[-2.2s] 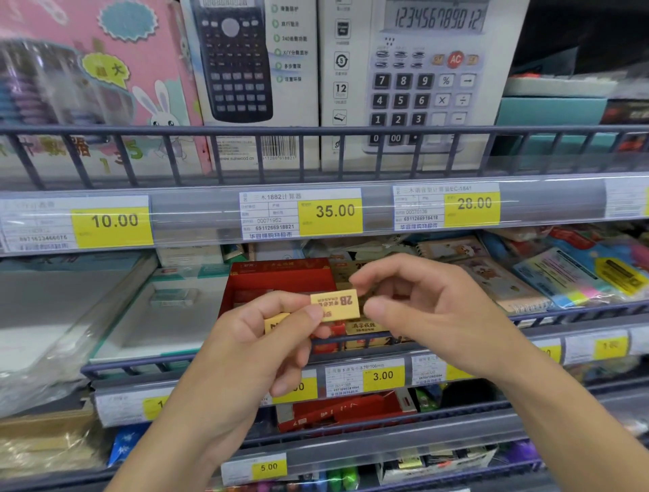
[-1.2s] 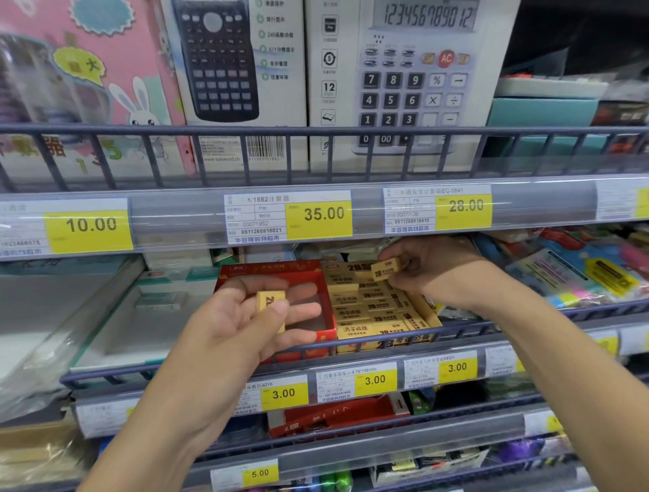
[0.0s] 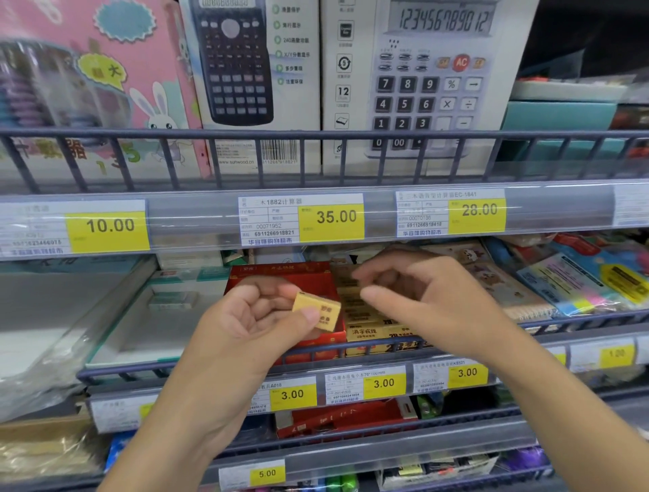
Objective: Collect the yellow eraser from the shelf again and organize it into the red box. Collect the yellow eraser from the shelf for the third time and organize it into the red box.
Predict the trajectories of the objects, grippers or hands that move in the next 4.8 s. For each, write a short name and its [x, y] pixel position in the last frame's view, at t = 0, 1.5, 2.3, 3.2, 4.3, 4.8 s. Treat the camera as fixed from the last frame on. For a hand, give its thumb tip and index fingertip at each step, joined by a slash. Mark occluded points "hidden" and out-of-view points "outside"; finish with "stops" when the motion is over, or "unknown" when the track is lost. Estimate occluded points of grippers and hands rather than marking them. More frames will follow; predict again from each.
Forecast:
yellow 2B eraser: [316, 310] [380, 295] [378, 319] hidden hidden hidden
left hand: [324, 319]/[300, 293] [333, 340]/[312, 346] [270, 392]/[280, 370] outside outside outside
right hand: [364, 291]/[354, 275] [385, 293]/[376, 283] [425, 364]/[414, 345] outside outside outside

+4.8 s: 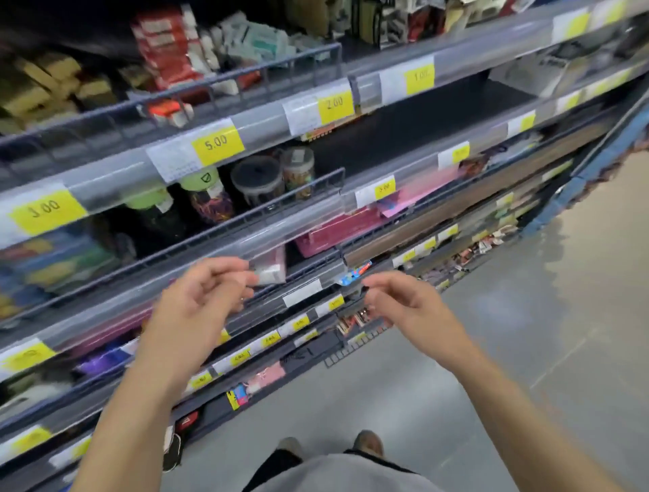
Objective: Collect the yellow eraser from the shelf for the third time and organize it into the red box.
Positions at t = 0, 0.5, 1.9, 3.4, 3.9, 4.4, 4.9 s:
bunch of yellow erasers: [41, 83] [41, 83] outside outside outside outside outside
yellow 2B eraser: hidden hidden hidden outside outside outside [25, 128]
left hand: [243, 275]/[248, 263] [100, 96]/[67, 97] outside outside outside outside outside
right hand: [371, 294]/[363, 288] [231, 64]/[217, 54] outside [23, 96]/outside outside outside [24, 138]/[2, 110]

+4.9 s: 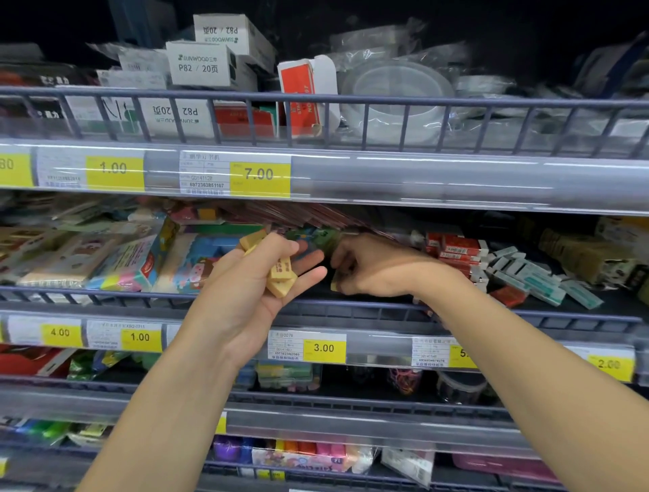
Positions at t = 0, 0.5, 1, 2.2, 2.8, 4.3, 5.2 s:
bunch of yellow erasers: [272, 266] [299, 266] [281, 264] [289, 255] [292, 252] [293, 243] [291, 247]
yellow 2B eraser: [336, 282] [321, 252] hidden hidden hidden hidden hidden
yellow 2B eraser: hidden hidden hidden hidden hidden [407, 261] [397, 234]
left hand: [297, 246]/[291, 241] [324, 251]/[336, 246] [314, 250]/[307, 239] [316, 232]/[302, 227] [320, 235]/[298, 224] [320, 226]/[297, 216] [322, 232]/[299, 218]
right hand: [332, 287]/[329, 265] [322, 269]/[312, 236] [367, 246]/[349, 233] [317, 274]/[313, 241] [375, 255]/[363, 243] [395, 234]/[394, 235] [377, 246]/[372, 234]

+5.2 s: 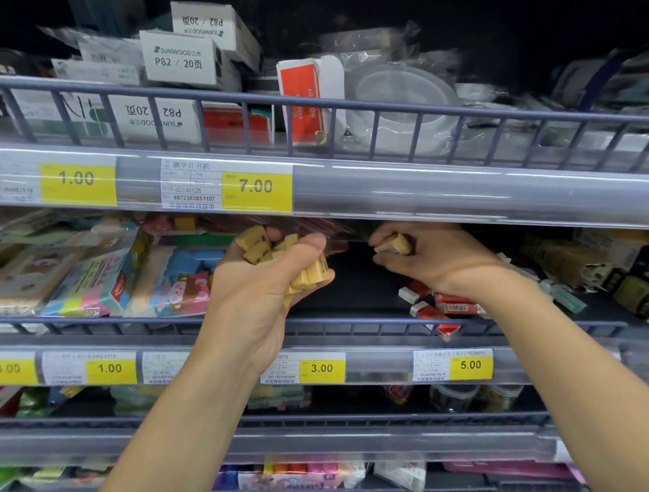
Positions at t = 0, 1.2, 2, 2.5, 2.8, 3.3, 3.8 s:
bunch of yellow erasers: [287, 263] outside hidden hidden outside outside outside
yellow 2B eraser: [393, 244] outside outside outside outside outside outside
left hand: [325, 249]/[293, 229] outside unknown
right hand: [373, 256]/[368, 244] outside outside outside outside outside outside

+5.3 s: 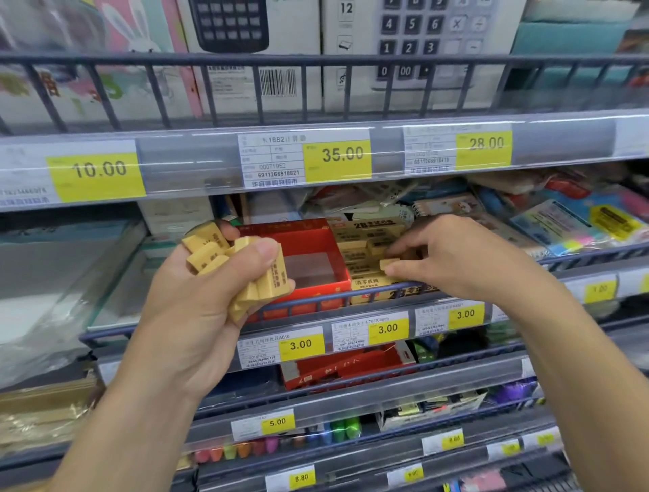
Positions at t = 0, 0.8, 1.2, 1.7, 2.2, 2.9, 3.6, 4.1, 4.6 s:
bunch of yellow erasers: [243, 271] [246, 277] [257, 277] [234, 280] [225, 274] [237, 271] [255, 278] [251, 275] [232, 273]
yellow 2B eraser: [390, 265] [374, 254] hidden hidden hidden hidden hidden hidden hidden
yellow 2B eraser: hidden hidden hidden [304, 259] [420, 236] [398, 264] hidden hidden hidden
yellow 2B eraser: hidden hidden hidden hidden hidden hidden [292, 261] [312, 251] [365, 239]
left hand: [274, 258]/[245, 230] [294, 273]/[250, 240] [280, 264]/[265, 238] [263, 246]/[244, 238] [252, 246]/[237, 239] [261, 240]/[250, 232] [276, 230]/[293, 233] [289, 257]/[263, 239] [271, 250]/[246, 238]
right hand: [382, 261]/[384, 252] [372, 257]/[386, 245] [288, 312]/[276, 247] [303, 290]/[290, 231] [425, 244]/[408, 226] [403, 269]/[391, 260] [289, 292]/[282, 226] [313, 268]/[311, 210] [357, 238]/[354, 230]

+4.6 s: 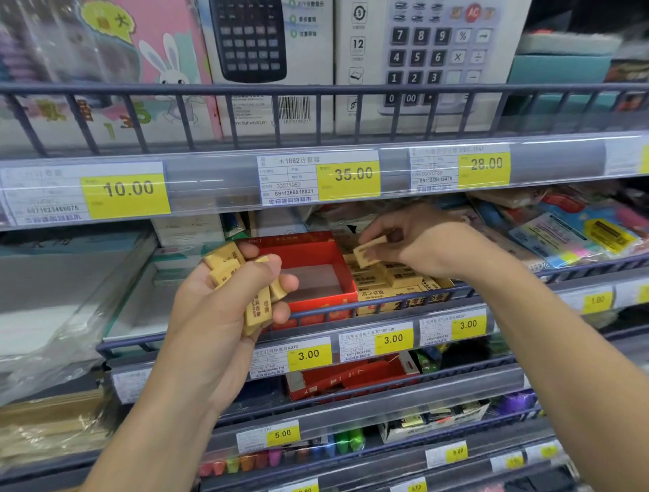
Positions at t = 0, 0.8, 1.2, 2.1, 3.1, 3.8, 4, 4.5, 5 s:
bunch of yellow erasers: [246, 285] [251, 280] [265, 287] [262, 295] [258, 274] [264, 268] stops
yellow 2B eraser: [370, 252] [359, 271] hidden hidden hidden hidden hidden hidden hidden
yellow 2B eraser: hidden hidden hidden [320, 270] [410, 227] [409, 282] stops
left hand: [284, 263]/[259, 251] [284, 259]/[266, 244] [299, 270]/[293, 263] [312, 286]/[289, 272] [320, 268]/[291, 266] [307, 267]/[293, 267] [309, 266]/[297, 268] [311, 266]/[296, 270] [318, 257]/[304, 265]
right hand: [363, 251]/[359, 242] [354, 270]/[351, 257] [321, 267]/[302, 244] [327, 250]/[326, 259] [410, 226]/[398, 216] [409, 279]/[407, 274] [410, 281]/[411, 270] [396, 279]/[397, 263] [393, 250]/[400, 242]

